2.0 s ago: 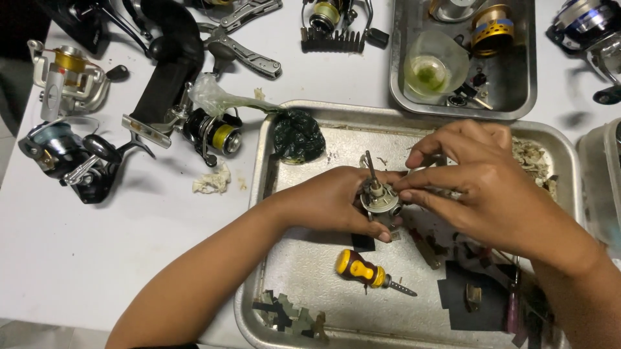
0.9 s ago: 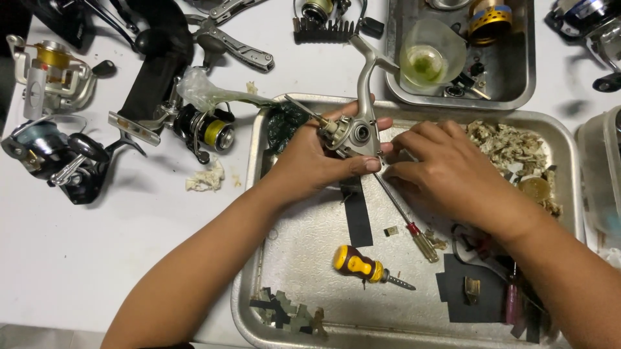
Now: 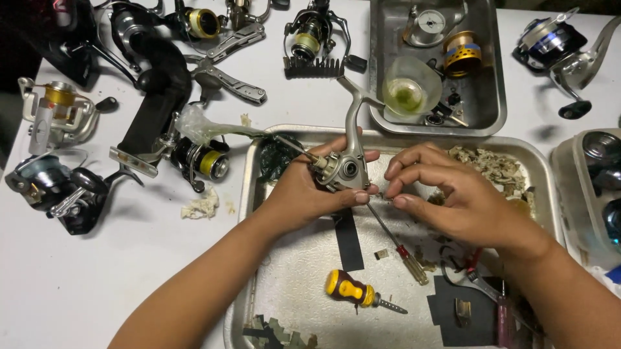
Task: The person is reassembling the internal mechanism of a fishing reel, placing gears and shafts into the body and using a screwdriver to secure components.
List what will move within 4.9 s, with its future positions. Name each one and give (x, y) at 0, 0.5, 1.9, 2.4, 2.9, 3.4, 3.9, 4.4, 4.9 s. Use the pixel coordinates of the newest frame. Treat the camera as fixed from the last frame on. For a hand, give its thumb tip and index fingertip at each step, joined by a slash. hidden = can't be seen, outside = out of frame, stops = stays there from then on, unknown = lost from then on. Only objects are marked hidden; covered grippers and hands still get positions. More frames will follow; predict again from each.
left hand: (366, 200)/(349, 134) (367, 199)/(352, 135) (361, 194)/(348, 126) (359, 189)/(344, 120) (363, 188)/(348, 126) (369, 198)/(363, 136) (363, 206)/(381, 174) (360, 208)/(378, 169) (360, 206)/(357, 133)
right hand: (398, 205)/(387, 196) (379, 203)/(376, 195) (378, 192)/(379, 190) (402, 176)/(424, 188) (369, 198)/(374, 190) (376, 192)/(386, 188) (361, 197)/(366, 193) (362, 194)/(366, 194) (360, 189)/(369, 192)

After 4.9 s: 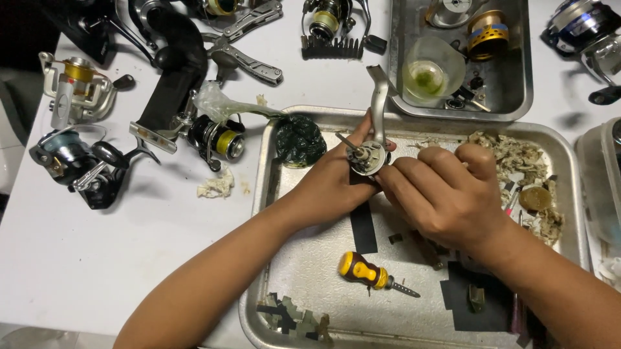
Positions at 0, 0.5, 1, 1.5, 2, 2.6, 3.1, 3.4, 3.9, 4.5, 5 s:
silver fishing reel body: (370, 156) (360, 143) (334, 129) (343, 139) (342, 145) (342, 147) (344, 149) stops
long red-handled screwdriver: (415, 235) (415, 235) (408, 220) (498, 164) (490, 163) (485, 165) (482, 176) (489, 176) (499, 171) stops
left hand: (378, 187)/(377, 113) (385, 169)/(363, 105) (370, 147)/(334, 92) (377, 158)/(358, 102) (378, 157)/(365, 106) stops
right hand: (382, 167)/(391, 171) (418, 169)/(419, 154) (416, 239)/(444, 245) (515, 184)/(522, 161) (513, 178)/(519, 155) (507, 181)/(518, 158) (499, 195)/(500, 170) (515, 185)/(521, 160) (516, 194)/(525, 171) (504, 193)/(500, 167) (506, 191)/(502, 166)

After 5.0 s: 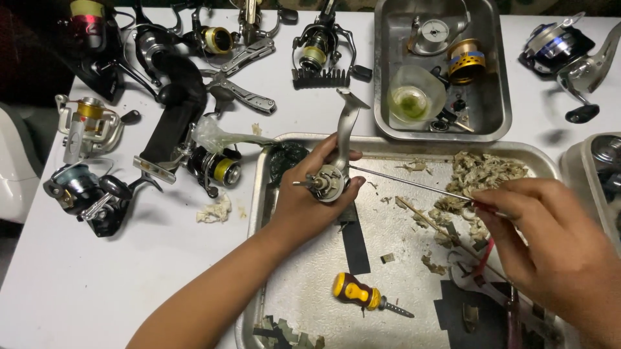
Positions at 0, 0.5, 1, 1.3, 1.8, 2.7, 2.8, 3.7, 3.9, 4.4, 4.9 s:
silver fishing reel body: (332, 179) (329, 177) (328, 175) (327, 177) (326, 180) (335, 183) (336, 185) (337, 188) (338, 190) stops
long red-handled screwdriver: (460, 197) (454, 197) (444, 207) (446, 203) (421, 205) (428, 197) (427, 196) (426, 208) (425, 204) (427, 203) (424, 209)
left hand: (362, 183)/(350, 133) (359, 179)/(349, 133) (357, 179)/(348, 132) (357, 182)/(351, 131) (355, 181)/(350, 131) (359, 184)/(356, 143) (360, 187)/(357, 145) (355, 187)/(355, 150) (356, 190)/(354, 153) stops
right hand: (483, 212)/(477, 189) (474, 209)/(474, 192) (458, 221)/(465, 220) (475, 228)/(461, 199) (456, 215)/(427, 203) (436, 199)/(434, 196) (442, 197)/(428, 191) (436, 221)/(414, 197) (449, 206)/(421, 200) (441, 201)/(427, 196) (437, 218)/(409, 197)

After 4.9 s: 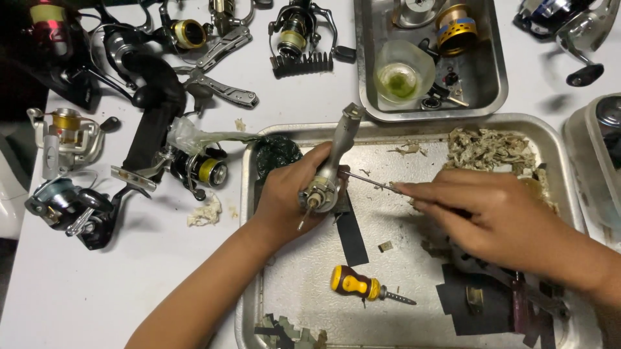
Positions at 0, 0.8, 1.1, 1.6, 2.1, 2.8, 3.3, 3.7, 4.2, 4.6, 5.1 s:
silver fishing reel body: (324, 189) (329, 187) (330, 187) (321, 176) (317, 175) (318, 177) (315, 178) (319, 179) (314, 175) (313, 170) (310, 168)
long red-handled screwdriver: (415, 197) (420, 189) (414, 188) (433, 192) (415, 202) (414, 203) (415, 205) (415, 205) (429, 204) (437, 196) (436, 194)
left hand: (342, 184)/(336, 149) (345, 190)/(339, 149) (350, 191)/(342, 146) (348, 172)/(344, 136) (345, 171)/(339, 133) (347, 174)/(342, 134) (347, 174)/(340, 134) (345, 173)/(338, 137) (339, 167)/(335, 132) (335, 165)/(326, 126) (332, 164)/(317, 124)
right hand: (430, 205)/(399, 185) (434, 193)/(409, 183) (424, 188)/(402, 179) (455, 217)/(421, 183) (436, 218)/(407, 201) (430, 218)/(406, 200) (429, 221)/(412, 204) (432, 222)/(409, 202) (451, 230)/(437, 215) (451, 214)/(462, 198) (461, 209)/(455, 188)

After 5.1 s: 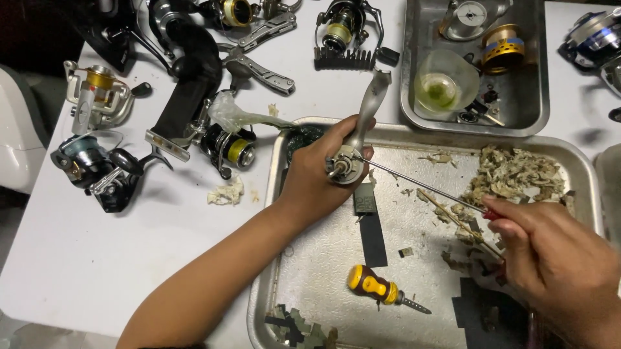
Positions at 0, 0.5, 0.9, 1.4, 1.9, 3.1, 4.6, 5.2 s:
silver fishing reel body: (347, 162) (347, 162) (349, 165) (349, 165) (347, 166) (352, 177) (357, 170) (349, 163)
long red-handled screwdriver: (470, 206) (468, 201) (475, 201) (464, 206) (464, 208) (455, 227) (457, 223) (460, 208)
left hand: (370, 161)/(363, 118) (369, 154)/(366, 117) (373, 159)/(369, 121) (372, 158)/(370, 118) (369, 158)/(366, 121) (363, 174)/(364, 136) (369, 171)/(374, 131) (370, 167)/(371, 125)
right hand: (495, 223)/(489, 202) (493, 225)/(507, 204) (496, 219)/(504, 205) (495, 220)/(487, 213) (472, 236)/(487, 199) (460, 238)/(446, 217) (464, 241)/(467, 229) (496, 244)/(476, 209)

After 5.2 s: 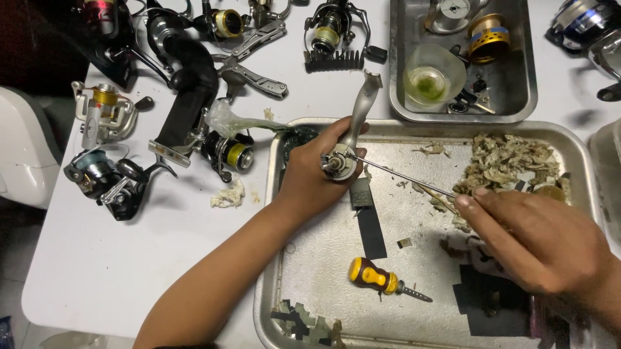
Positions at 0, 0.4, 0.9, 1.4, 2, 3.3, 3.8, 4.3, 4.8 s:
silver fishing reel body: (342, 159) (345, 162) (349, 168) (354, 168) (357, 168) (362, 184) (355, 173) (359, 177) (361, 185)
long red-handled screwdriver: (452, 196) (449, 200) (443, 207) (441, 209) (444, 204) (446, 216) (445, 196) (450, 198) (446, 213)
left hand: (362, 162)/(359, 121) (353, 163)/(356, 120) (360, 172)/(360, 129) (366, 175)/(367, 129) (362, 177)/(370, 130) (351, 182)/(371, 143) (360, 180)/(363, 132) (351, 174)/(370, 137) (346, 185)/(371, 144)
right hand: (489, 229)/(468, 196) (469, 199)/(442, 197) (461, 205)/(436, 207) (452, 217)/(433, 208) (452, 211)/(429, 201) (458, 222)/(431, 215) (453, 198)/(444, 193) (449, 211)/(441, 188) (454, 221)/(433, 211)

